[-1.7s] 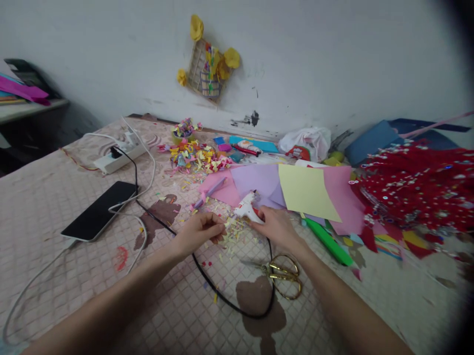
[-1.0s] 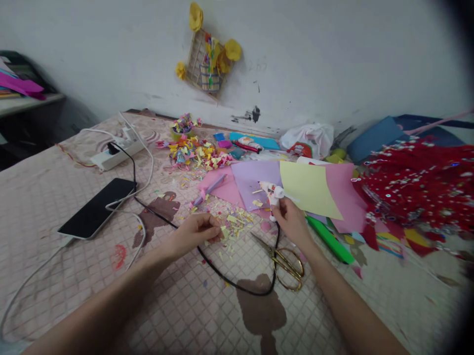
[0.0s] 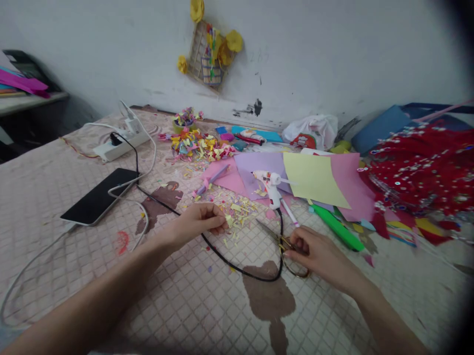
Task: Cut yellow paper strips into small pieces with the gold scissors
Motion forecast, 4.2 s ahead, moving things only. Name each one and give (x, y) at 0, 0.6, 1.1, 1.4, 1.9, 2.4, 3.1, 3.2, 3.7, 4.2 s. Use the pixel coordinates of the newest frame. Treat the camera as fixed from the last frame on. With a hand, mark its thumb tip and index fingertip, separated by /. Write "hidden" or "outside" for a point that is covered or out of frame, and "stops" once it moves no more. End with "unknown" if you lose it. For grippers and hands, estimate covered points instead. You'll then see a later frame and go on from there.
gold scissors: (284, 244) (266, 235) (250, 242) (256, 242) (256, 243) (254, 241) (252, 246) (252, 247) (252, 247) (248, 257)
small folded yellow paper strip: (227, 220) (238, 236) (239, 241) (239, 237) (240, 236) (240, 240) (240, 246) (240, 246) (241, 247) (238, 235)
left hand: (228, 221)/(225, 224) (239, 238)/(235, 240) (242, 240)/(239, 245) (242, 246)/(240, 242) (243, 241)/(239, 240) (243, 243)/(238, 243) (242, 247)/(238, 247) (243, 246)/(239, 248) (242, 248)/(239, 251) (242, 237)/(235, 239)
right hand: (289, 252)/(297, 251) (249, 229)/(250, 234) (242, 242)/(245, 245) (243, 239)/(246, 244) (243, 240)/(247, 246) (244, 240)/(246, 246) (241, 243)/(246, 248) (242, 242)/(246, 248) (243, 241)/(247, 249) (255, 238)/(258, 253)

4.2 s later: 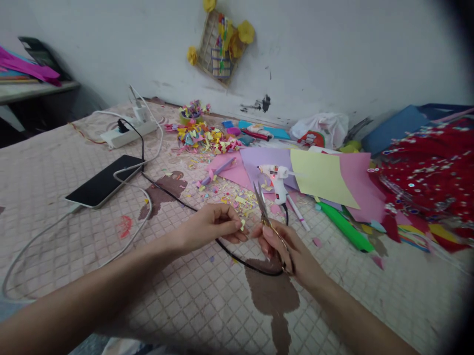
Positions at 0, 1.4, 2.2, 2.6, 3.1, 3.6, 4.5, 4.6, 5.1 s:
gold scissors: (267, 224) (265, 227) (273, 228) (266, 243) (271, 247) (269, 246) (265, 223) (267, 223) (271, 222)
small folded yellow paper strip: (243, 225) (249, 244) (243, 226) (241, 216) (240, 219) (241, 217) (251, 244) (250, 241) (251, 236)
left hand: (247, 226)/(240, 229) (256, 245)/(250, 246) (247, 228)/(241, 230) (244, 218)/(239, 221) (244, 219)/(239, 223) (244, 218)/(240, 222) (256, 241)/(250, 245) (255, 237)/(251, 245) (255, 235)/(249, 240)
right hand: (262, 228)/(263, 244) (252, 242)/(256, 246) (269, 233)/(266, 248) (260, 248)/(268, 268) (263, 253)/(280, 269) (260, 252)/(278, 269) (251, 237)/(255, 245) (252, 234)/(256, 244) (258, 229)/(260, 243)

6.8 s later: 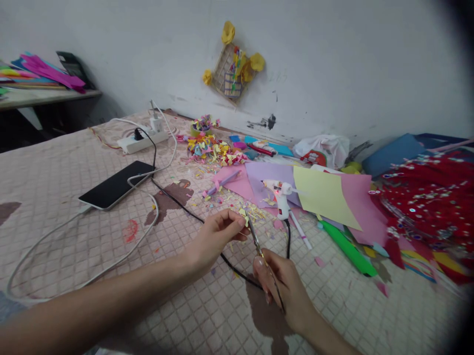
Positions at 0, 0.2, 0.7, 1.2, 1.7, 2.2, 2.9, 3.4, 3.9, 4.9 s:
gold scissors: (262, 256) (262, 257) (265, 259) (268, 263) (271, 266) (278, 276) (284, 277) (287, 278) (287, 276) (281, 269)
small folded yellow paper strip: (247, 221) (247, 221) (247, 223) (247, 226) (245, 232) (244, 246) (245, 247) (245, 249) (244, 250) (248, 239)
left hand: (246, 221)/(245, 227) (247, 221)/(245, 227) (248, 223)/(245, 229) (249, 225)/(244, 230) (248, 232)/(244, 236) (247, 245)/(245, 246) (248, 247)/(244, 249) (248, 250)/(243, 250) (247, 251)/(242, 251) (250, 238)/(245, 240)
right hand: (254, 257)/(260, 279) (254, 258)/(260, 280) (256, 263)/(266, 285) (256, 268)/(269, 287) (261, 273)/(277, 292) (270, 288)/(290, 302) (282, 284)/(297, 307) (282, 288)/(305, 305) (282, 289)/(306, 304) (276, 277)/(293, 298)

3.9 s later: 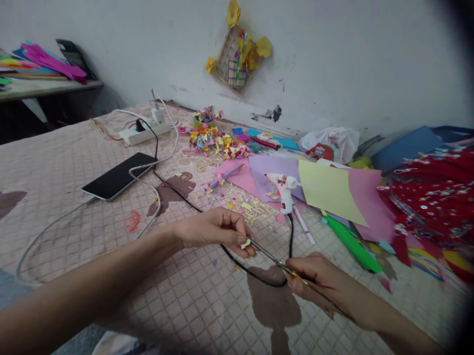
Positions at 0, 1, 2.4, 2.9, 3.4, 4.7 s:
gold scissors: (289, 270) (283, 263) (283, 263) (283, 262) (283, 262) (272, 228)
small folded yellow paper strip: (246, 243) (250, 232) (251, 230) (251, 229) (251, 232) (254, 226)
left hand: (249, 244)/(244, 244) (252, 231)/(247, 233) (254, 228)/(249, 232) (254, 227)/(249, 231) (254, 231)/(248, 232) (255, 225)/(251, 230)
right hand: (284, 283)/(308, 298) (278, 270)/(295, 292) (277, 267)/(292, 290) (275, 266)/(294, 290) (280, 270)/(294, 291) (256, 238)/(255, 239)

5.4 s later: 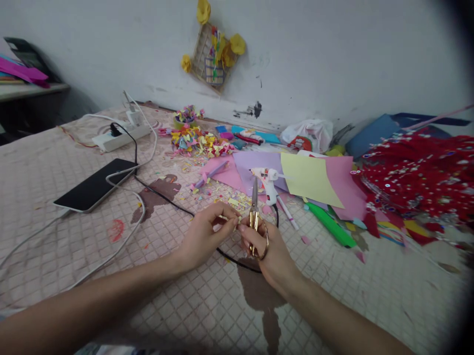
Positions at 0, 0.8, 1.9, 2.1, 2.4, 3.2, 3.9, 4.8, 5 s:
gold scissors: (254, 218) (253, 226) (247, 236) (247, 236) (248, 237) (263, 221) (263, 218) (269, 217) (272, 215)
small folded yellow paper strip: (238, 220) (233, 213) (227, 207) (227, 207) (227, 207) hidden hidden hidden hidden
small yellow paper rectangle: hidden hidden hidden hidden hidden (222, 212) (221, 211) (258, 233) (255, 231)
left hand: (238, 221)/(238, 226) (234, 213)/(230, 218) (227, 205)/(222, 211) (227, 206)/(222, 211) (227, 206)/(222, 211) (202, 203)/(198, 211) (214, 206)/(216, 209) (248, 229)/(260, 234) (247, 227)/(261, 224)
right hand: (239, 227)/(242, 232) (247, 228)/(247, 245) (240, 241)/(253, 259) (240, 241)/(254, 260) (238, 243)/(254, 259) (259, 223)/(257, 241) (260, 220)/(258, 239) (259, 222)/(265, 236) (260, 224)/(264, 232)

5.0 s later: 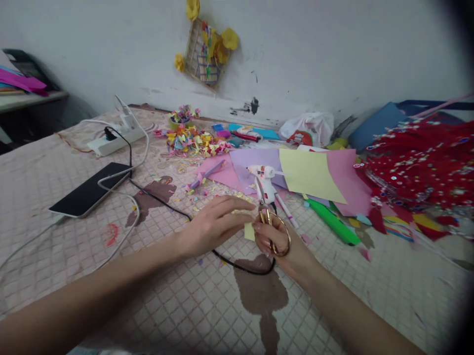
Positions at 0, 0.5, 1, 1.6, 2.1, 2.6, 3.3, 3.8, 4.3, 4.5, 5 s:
gold scissors: (267, 215) (267, 216) (267, 216) (267, 211) (264, 215) (261, 216) (261, 215) (259, 217) stops
left hand: (240, 228)/(255, 224) (243, 230)/(245, 231) (243, 229)/(245, 228) (243, 235)/(240, 227) (239, 229)/(242, 229) (246, 240)/(240, 233) (245, 240)/(240, 225) (246, 237)/(240, 235) (245, 240)/(236, 233) (244, 239)/(235, 223) (245, 243)/(243, 241)
right hand: (254, 224)/(259, 233) (252, 225)/(254, 232) (252, 226)/(253, 233) (254, 223)/(255, 231) (251, 224)/(253, 230) (248, 228)/(250, 235) (248, 228)/(250, 235) (246, 230)/(250, 238) stops

